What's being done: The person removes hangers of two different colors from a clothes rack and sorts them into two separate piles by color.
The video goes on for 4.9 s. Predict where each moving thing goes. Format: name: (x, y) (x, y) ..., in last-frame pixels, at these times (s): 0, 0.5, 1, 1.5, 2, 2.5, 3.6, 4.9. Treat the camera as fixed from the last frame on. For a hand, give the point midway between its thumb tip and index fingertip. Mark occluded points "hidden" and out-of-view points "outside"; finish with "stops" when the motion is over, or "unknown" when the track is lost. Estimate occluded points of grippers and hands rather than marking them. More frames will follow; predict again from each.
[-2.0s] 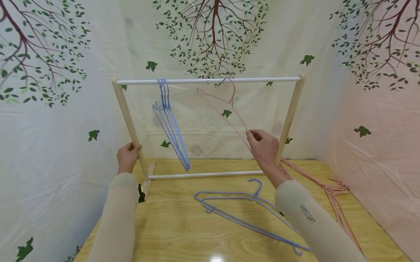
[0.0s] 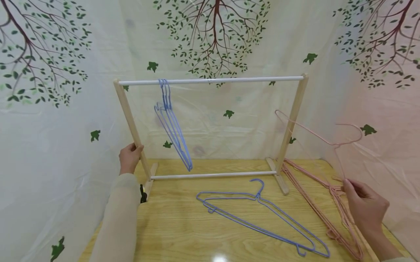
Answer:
pink wire hanger: (326, 160) (351, 168) (351, 171) (341, 189) (331, 193) (326, 195) (326, 197) (329, 200)
right hand: (346, 179) (368, 188) (367, 190) (355, 198) (341, 202) (338, 199) (336, 186) (263, 143)

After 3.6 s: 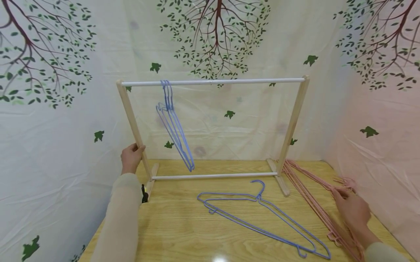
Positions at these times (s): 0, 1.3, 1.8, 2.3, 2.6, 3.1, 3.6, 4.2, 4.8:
thin blue wire hanger: (177, 131) (177, 131) (177, 131) (177, 131) (177, 131) (178, 129) (182, 125) (194, 114) (215, 112)
right hand: (336, 188) (261, 143) (221, 131) (194, 131) (185, 132) (182, 133) (194, 127) (208, 120) (234, 120)

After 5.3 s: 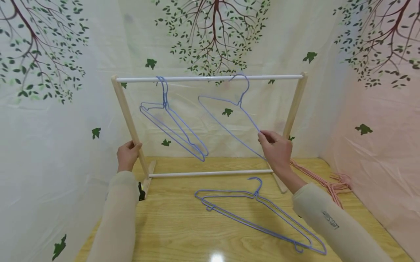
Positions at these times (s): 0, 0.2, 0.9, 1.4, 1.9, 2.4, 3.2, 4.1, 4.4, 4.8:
thin blue wire hanger: (238, 123) (243, 131) (254, 162) (252, 186) (250, 206) (252, 204) (249, 215) stops
right hand: (260, 132) (266, 140) (279, 174) (280, 197) (276, 210) (277, 206) (277, 199) (252, 177) (237, 161) (212, 140)

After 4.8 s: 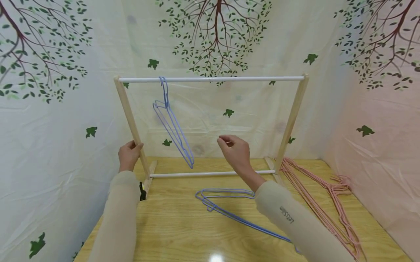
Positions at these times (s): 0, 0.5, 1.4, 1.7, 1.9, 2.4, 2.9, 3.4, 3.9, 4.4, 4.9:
thin blue wire hanger: (173, 127) (173, 127) (174, 124) (175, 123) (175, 123) (183, 117) (196, 111) (218, 112) (232, 123) (243, 136) (249, 153)
right hand: (219, 139) (190, 131) (184, 131) (189, 128) (192, 126) (200, 122) (216, 120) (241, 124) (261, 136) (273, 151) (279, 167)

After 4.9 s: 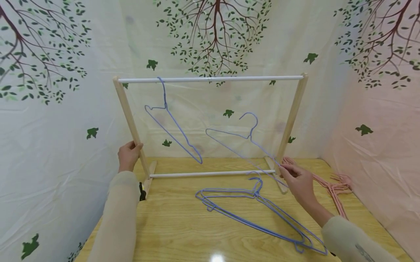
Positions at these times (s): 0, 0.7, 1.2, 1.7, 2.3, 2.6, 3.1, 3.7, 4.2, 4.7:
thin blue wire hanger: (250, 153) (246, 181) (244, 193) (248, 201) (252, 201) (253, 203) stops
right hand: (280, 167) (273, 189) (273, 201) (278, 208) (281, 207) (282, 207) (284, 204) (275, 192) (258, 171) (238, 152)

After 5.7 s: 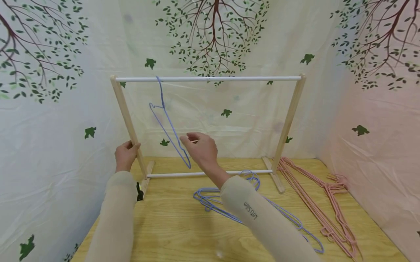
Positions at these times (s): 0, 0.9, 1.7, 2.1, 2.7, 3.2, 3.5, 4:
blue notched hanger: (168, 129) (169, 128) (172, 122) (180, 116) (209, 115) (231, 124) (236, 139) (246, 158)
right hand: (184, 136) (179, 141) (195, 132) (207, 129) (238, 130) (261, 141) (269, 155) (278, 174)

